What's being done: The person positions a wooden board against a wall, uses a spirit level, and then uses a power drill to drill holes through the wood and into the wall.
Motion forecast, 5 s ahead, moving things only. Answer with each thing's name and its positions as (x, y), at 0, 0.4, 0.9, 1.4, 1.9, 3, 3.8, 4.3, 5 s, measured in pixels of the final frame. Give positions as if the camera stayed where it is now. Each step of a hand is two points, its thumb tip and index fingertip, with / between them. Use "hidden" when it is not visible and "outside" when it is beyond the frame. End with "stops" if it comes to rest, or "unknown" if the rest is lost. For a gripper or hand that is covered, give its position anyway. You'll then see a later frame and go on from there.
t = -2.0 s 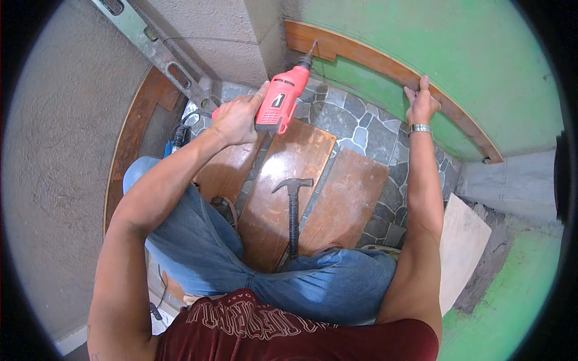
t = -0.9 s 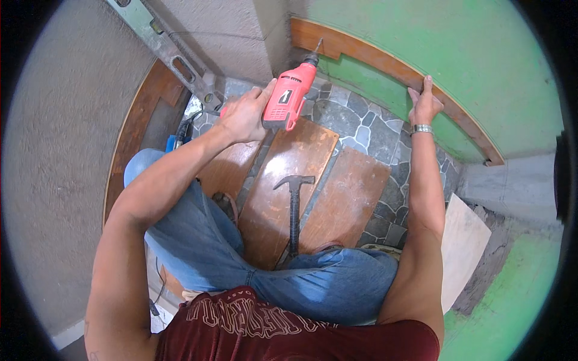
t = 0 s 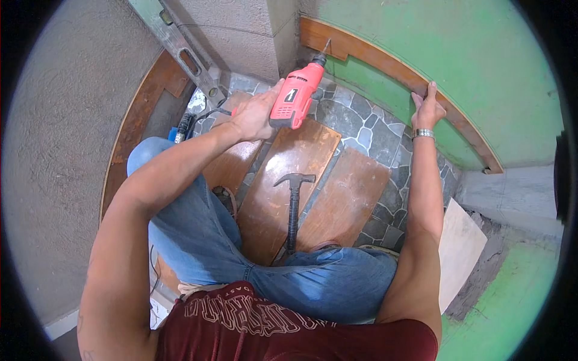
long notched wooden board: (411, 79) (411, 77) (410, 81) (415, 78) (413, 77) (416, 81) (416, 84) (417, 84) (420, 87)
left hand: (278, 121)/(284, 80) (279, 119)/(285, 81) (274, 119)/(281, 79) (274, 121)/(281, 78) (281, 120)/(282, 75) (268, 119)/(282, 75) (266, 114)/(279, 75) (271, 115)/(278, 75) (277, 116)/(284, 77)
right hand: (432, 83)/(426, 93) (431, 83)/(427, 94) (429, 85)/(425, 91) (435, 84)/(430, 87) (435, 83)/(430, 88) (433, 85)/(432, 92) (428, 81)/(432, 97) (429, 82)/(432, 97) (449, 99)/(432, 100)

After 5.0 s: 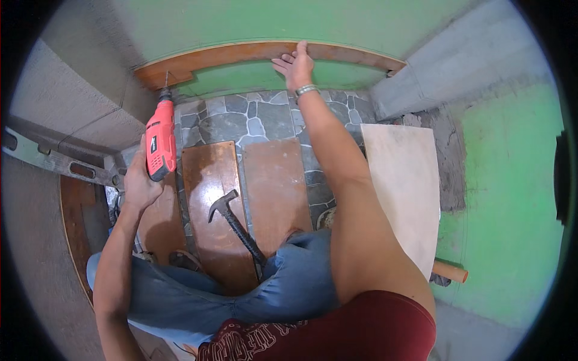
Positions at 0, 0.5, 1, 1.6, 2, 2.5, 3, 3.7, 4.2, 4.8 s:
red power drill: (160, 140) (158, 141) (156, 142) (159, 139) (154, 139) (152, 139) (152, 139) (152, 138) (153, 137) (145, 138)
left hand: (161, 169)/(145, 134) (160, 171)/(142, 135) (155, 175)/(147, 139) (153, 175)/(145, 135) (148, 177)/(142, 135) (144, 176)/(139, 133) (147, 176)/(140, 135) (147, 178)/(142, 135) (148, 176)/(144, 134) (142, 177)/(139, 135)
right hand: (304, 40)/(291, 52) (301, 42)/(307, 51) (306, 38)/(310, 51) (308, 38)/(312, 54) (307, 39)/(312, 55) (308, 38)/(311, 55) (307, 39)/(309, 53) stops

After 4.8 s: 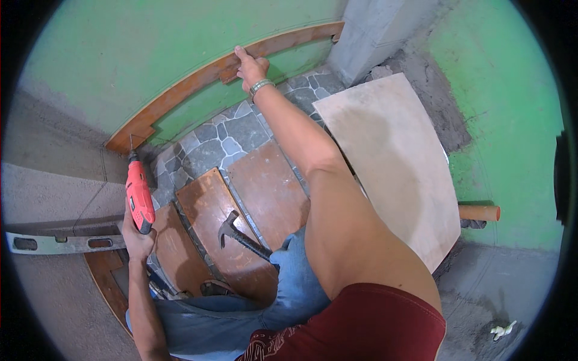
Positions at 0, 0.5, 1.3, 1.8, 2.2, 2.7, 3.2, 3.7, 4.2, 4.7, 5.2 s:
red power drill: (139, 196) (141, 195) (148, 185) (151, 191) stops
long notched wooden board: (212, 71) (216, 70) (230, 62) (220, 65) stops
left hand: (148, 229)/(133, 195) (149, 229)/(134, 195) (156, 216)/(135, 188) (160, 220)/(135, 192) (164, 222)/(137, 192) (158, 226)/(132, 191) (158, 227)/(132, 193) (159, 225)/(133, 193) (163, 223)/(135, 194) stops
right hand: (239, 47)/(247, 56) (241, 46)/(247, 56) (250, 43)/(253, 50) (251, 40)/(259, 47) (250, 41)/(258, 45) (251, 42)/(256, 45) (251, 42)/(256, 48) stops

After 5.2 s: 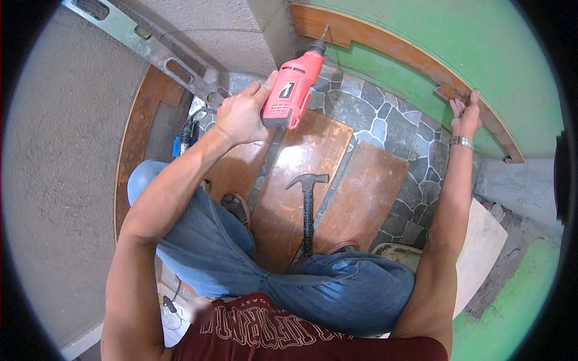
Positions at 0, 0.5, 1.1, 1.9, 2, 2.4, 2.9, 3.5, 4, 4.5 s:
left hand: (272, 123)/(276, 72) (269, 124)/(276, 73) (270, 124)/(276, 73) (267, 123)/(276, 71) (265, 123)/(274, 72) (263, 121)/(274, 69) (260, 117)/(271, 65) (262, 122)/(276, 68) (260, 124)/(272, 69) (260, 119)/(273, 67)

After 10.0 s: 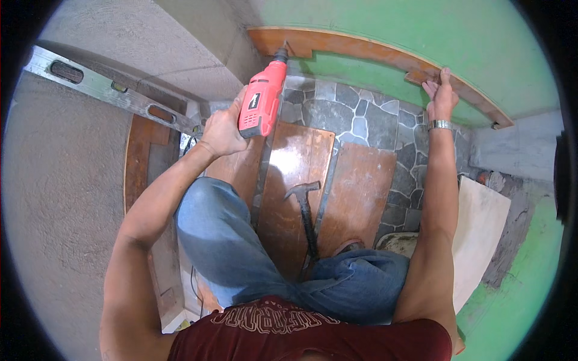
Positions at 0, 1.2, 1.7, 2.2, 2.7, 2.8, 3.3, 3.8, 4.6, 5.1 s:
red power drill: (261, 100) (262, 97) (263, 95) (263, 102) (259, 108) (258, 116) (246, 164) (266, 180) stops
long notched wooden board: (398, 58) (398, 57) (399, 56) (401, 55) (400, 54) (400, 54) (391, 63) (398, 75) (412, 51) (410, 59)
left hand: (245, 130)/(244, 85) (247, 125)/(248, 81) (252, 125)/(250, 84) (252, 132)/(249, 93) (251, 137)/(248, 99) (249, 144)/(247, 106) (241, 183)/(234, 153) (252, 193)/(255, 167) (180, 215)/(179, 213) (187, 204)/(186, 206)
right hand: (444, 67)/(437, 77) (441, 65)/(432, 76) (441, 64)/(433, 74) (442, 63)/(434, 74) (442, 63)/(436, 73) (443, 63)/(437, 73) (432, 67)/(430, 76) (433, 73)/(433, 78) (457, 55)/(447, 58) (450, 63)/(446, 65)

